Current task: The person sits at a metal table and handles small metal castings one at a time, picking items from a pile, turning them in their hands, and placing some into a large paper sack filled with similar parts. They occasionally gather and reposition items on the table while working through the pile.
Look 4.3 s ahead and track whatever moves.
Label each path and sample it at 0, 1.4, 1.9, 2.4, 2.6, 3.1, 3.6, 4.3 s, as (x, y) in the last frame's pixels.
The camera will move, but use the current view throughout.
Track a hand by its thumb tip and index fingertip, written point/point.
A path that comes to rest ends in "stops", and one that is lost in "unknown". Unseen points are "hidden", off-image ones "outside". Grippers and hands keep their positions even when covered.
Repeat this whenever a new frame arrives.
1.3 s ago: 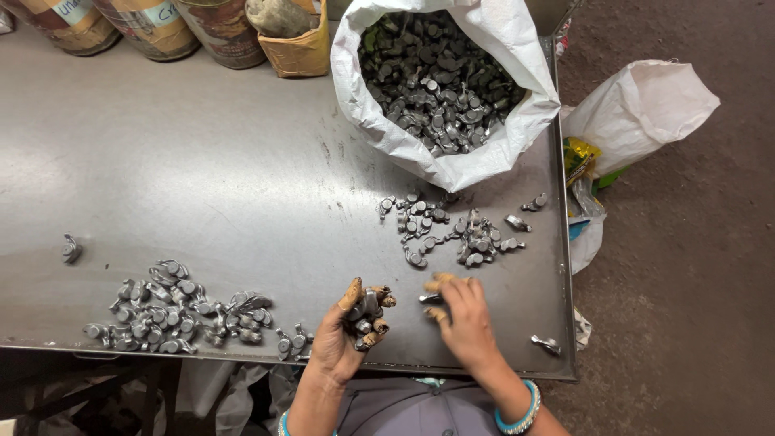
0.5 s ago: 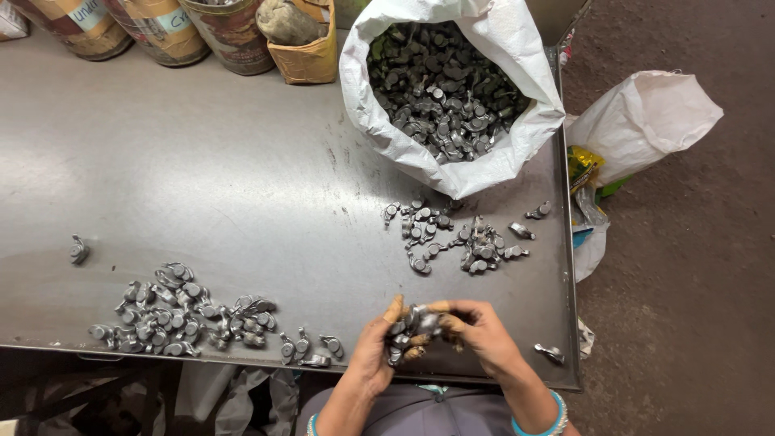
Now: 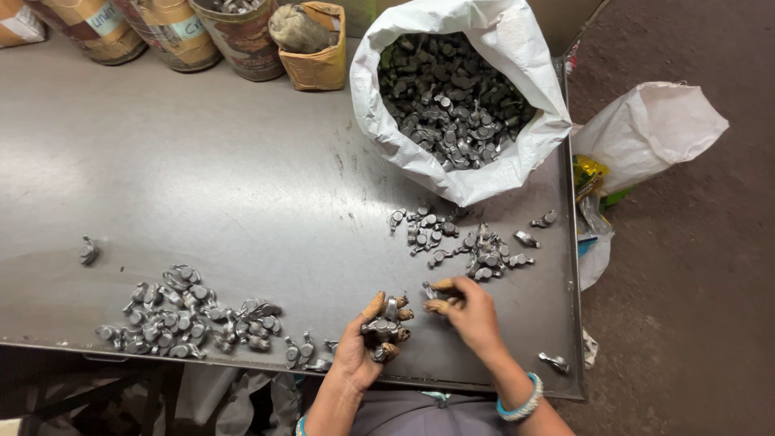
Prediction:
small metal casting: hidden hidden (460, 313) (497, 314) (500, 317) hidden hidden hidden
cluster of metal castings: (424, 228) (424, 228) (441, 245) (448, 251) (442, 287) stops
small metal casting: hidden hidden hidden hidden hidden hidden (483, 325) (450, 336)
left hand: (375, 296)/(400, 302) (466, 169)/(461, 140) (470, 234)/(451, 198) (462, 266)/(462, 246) (473, 296)/(469, 272) (430, 306)/(441, 312) (436, 319)/(434, 301) (434, 313)/(448, 323)
right hand: (434, 303)/(439, 287) (424, 284)/(437, 257) (454, 326)/(467, 309) (518, 322)/(501, 317) (512, 325)/(494, 317) (478, 312)/(471, 286) (498, 325)/(492, 307) (473, 335)/(465, 324)

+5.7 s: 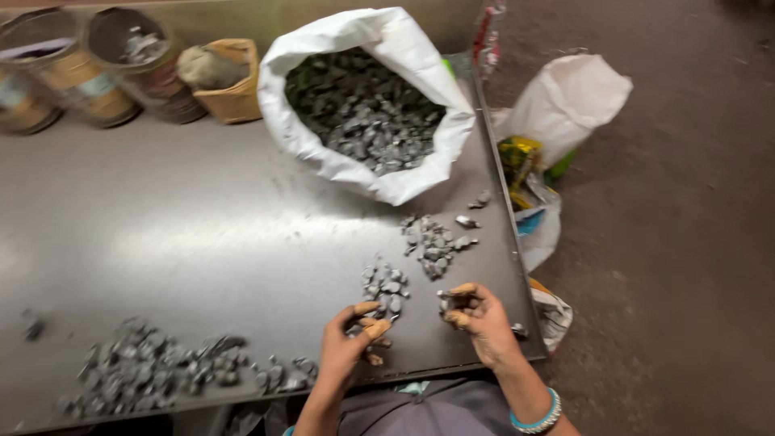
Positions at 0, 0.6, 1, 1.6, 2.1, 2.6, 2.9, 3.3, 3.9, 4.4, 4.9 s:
small metal casting: (448, 303) (431, 323) hidden hidden hidden hidden hidden hidden hidden hidden hidden
small metal casting: hidden hidden hidden (447, 305) (405, 333) hidden hidden hidden hidden hidden hidden
small metal casting: hidden hidden hidden hidden hidden (431, 315) (430, 313) (460, 301) hidden hidden hidden
small metal casting: hidden hidden hidden hidden hidden hidden hidden hidden (420, 317) (463, 302) (408, 337)
small metal casting: hidden hidden hidden hidden hidden hidden hidden hidden hidden (413, 318) (426, 308)
handful of metal castings: hidden (392, 365) (373, 343) (391, 339) (402, 348) (362, 353) (372, 352) (404, 345) (387, 343) (382, 343) (401, 343)
left hand: (383, 325)/(378, 307) (390, 327)/(408, 327) (373, 314)/(384, 304) (398, 313)/(400, 303) (389, 310)/(420, 321) (360, 320)/(376, 310) (373, 322)/(379, 304) (408, 318)/(414, 302) (377, 306)/(401, 316) (374, 309)/(395, 315) (388, 307)/(418, 315)
right hand: (450, 315)/(455, 294) (444, 324)/(430, 316) (417, 288)/(394, 271) (458, 315)/(450, 298) (435, 310)/(427, 297) (446, 323)/(439, 298) (439, 323)/(433, 301) (473, 305)/(462, 302) (436, 318)/(418, 299) (474, 308)/(463, 296) (431, 316)/(423, 302)

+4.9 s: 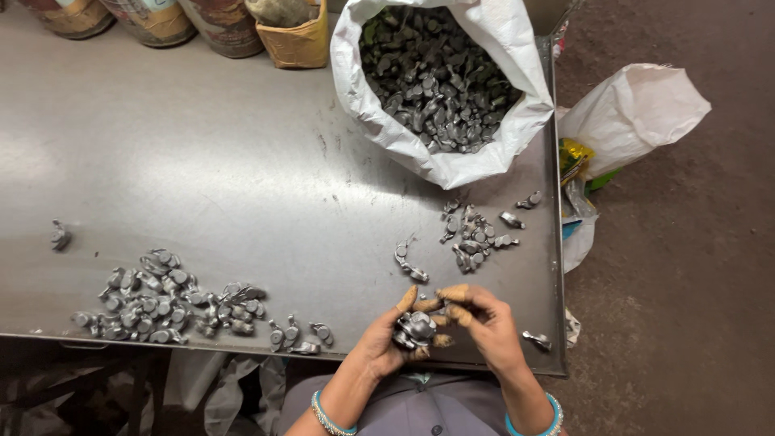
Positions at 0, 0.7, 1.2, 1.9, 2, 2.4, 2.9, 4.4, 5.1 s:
small metal casting: (445, 300) (463, 290) hidden hidden hidden hidden hidden hidden hidden
handful of metal castings: (413, 331) (383, 310) hidden hidden hidden hidden hidden hidden hidden
small metal casting: (418, 275) (418, 275) (418, 275) (443, 293) (439, 287) hidden hidden hidden hidden
cluster of metal castings: (472, 237) (472, 237) (472, 237) (472, 237) (472, 237) (472, 237) (447, 257) (459, 273) (459, 273)
small metal casting: (529, 200) (529, 200) (529, 200) (529, 200) (529, 200) (529, 200) (529, 200) (506, 245) (475, 298)
left hand: (407, 292)/(436, 306) (373, 273)/(399, 283) (415, 148)/(414, 126) (431, 281)/(434, 272) (429, 273)/(431, 266) (399, 227)/(405, 236) (405, 268)/(397, 242) (432, 284)/(446, 305) (459, 315)/(455, 304)
right hand: (451, 310)/(444, 294) (476, 295)/(458, 284) (429, 238)/(439, 209) (454, 293)/(448, 284) (454, 286)/(448, 277) (497, 209)/(513, 186) (434, 279)/(434, 242) (507, 257)/(496, 237) (494, 303)/(485, 289)

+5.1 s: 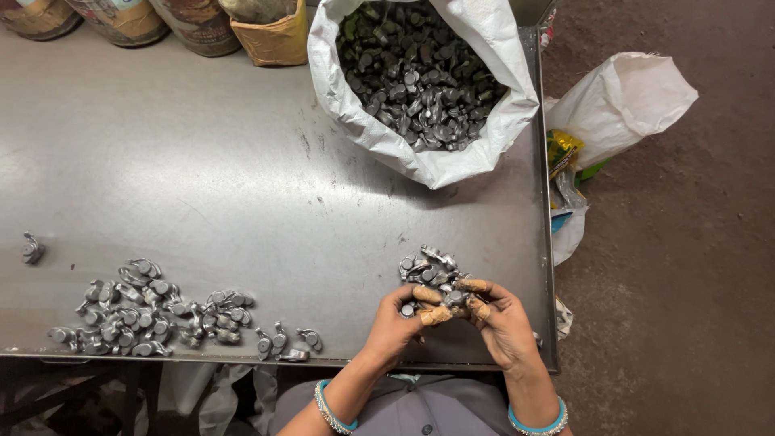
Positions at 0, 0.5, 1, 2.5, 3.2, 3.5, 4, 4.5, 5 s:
small metal casting: (454, 298) (455, 305) (459, 318) hidden hidden hidden hidden hidden hidden
small metal casting: hidden hidden hidden (472, 327) (472, 309) (472, 318) hidden hidden hidden
handful of metal castings: hidden hidden hidden (413, 333) (399, 337) (408, 342) (398, 337) (387, 331) (376, 326)
left hand: (442, 314)/(438, 303) (440, 318)/(439, 304) (438, 316)/(441, 315) (444, 331)/(439, 309) (403, 302)/(420, 313) (416, 306)/(435, 315) (414, 327)/(410, 328) (251, 326)/(241, 324) (386, 301)/(395, 296)
right hand: (477, 300)/(468, 286) (475, 310)/(474, 290) (472, 313)/(465, 305) (486, 336)/(475, 317) (480, 320)/(489, 300) (485, 328)/(488, 305) (457, 318)/(463, 293) (463, 317)/(469, 301) (486, 315)/(468, 305)

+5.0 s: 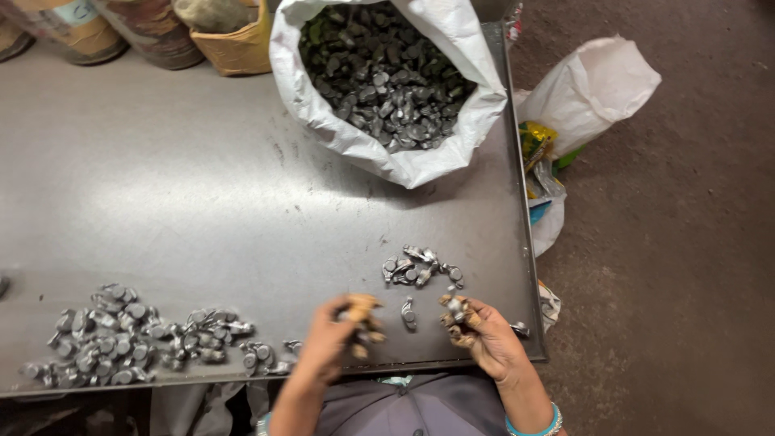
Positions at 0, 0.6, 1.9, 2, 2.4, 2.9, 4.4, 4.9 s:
handful of metal castings: (361, 329) (376, 321) (419, 324) (414, 314) (407, 296) (408, 308) (410, 326) (392, 320)
small metal casting: hidden hidden hidden hidden (458, 289) (458, 289) (468, 309) hidden
left hand: (368, 304)/(377, 299) (396, 277)/(409, 293) (408, 291)/(432, 292) (396, 283)/(421, 281) (384, 278)/(403, 268) (390, 283)/(411, 277) (399, 290)/(421, 296) (378, 290)/(399, 292)
right hand: (466, 309)/(449, 301) (475, 293)/(469, 273) (465, 282)/(454, 253) (466, 282)/(461, 259) (492, 311)/(488, 288) (491, 320)/(497, 297) (480, 300)/(467, 296) (437, 321)/(451, 301)

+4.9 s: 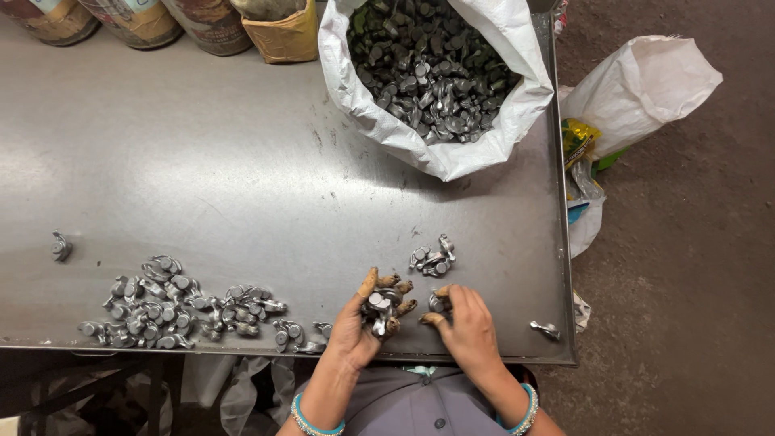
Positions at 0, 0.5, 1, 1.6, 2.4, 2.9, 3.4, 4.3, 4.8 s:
cluster of metal castings: (431, 258) (431, 258) (431, 258) (450, 282) (445, 276) (445, 276) (445, 276) hidden hidden
handful of metal castings: (380, 309) (395, 308) (417, 156) hidden hidden hidden hidden hidden hidden
small metal casting: (437, 303) (477, 292) hidden hidden hidden hidden hidden hidden hidden
small metal casting: hidden hidden hidden hidden (457, 307) (462, 309) (417, 293) hidden hidden
left hand: (368, 276)/(391, 281) (386, 270)/(408, 279) (437, 167)/(421, 128) (427, 280)/(432, 258) (436, 302)/(438, 283) (447, 303)/(446, 297) (408, 286)/(409, 274) (334, 280)/(334, 264) (307, 288)/(304, 278)
right hand: (429, 314)/(445, 294) (489, 293)/(470, 286) (460, 231)/(451, 203) (463, 306)/(481, 290) (471, 304)/(468, 294) (477, 303)/(459, 306) (454, 296)/(457, 274) (501, 298)/(486, 295) (499, 305)/(480, 298)

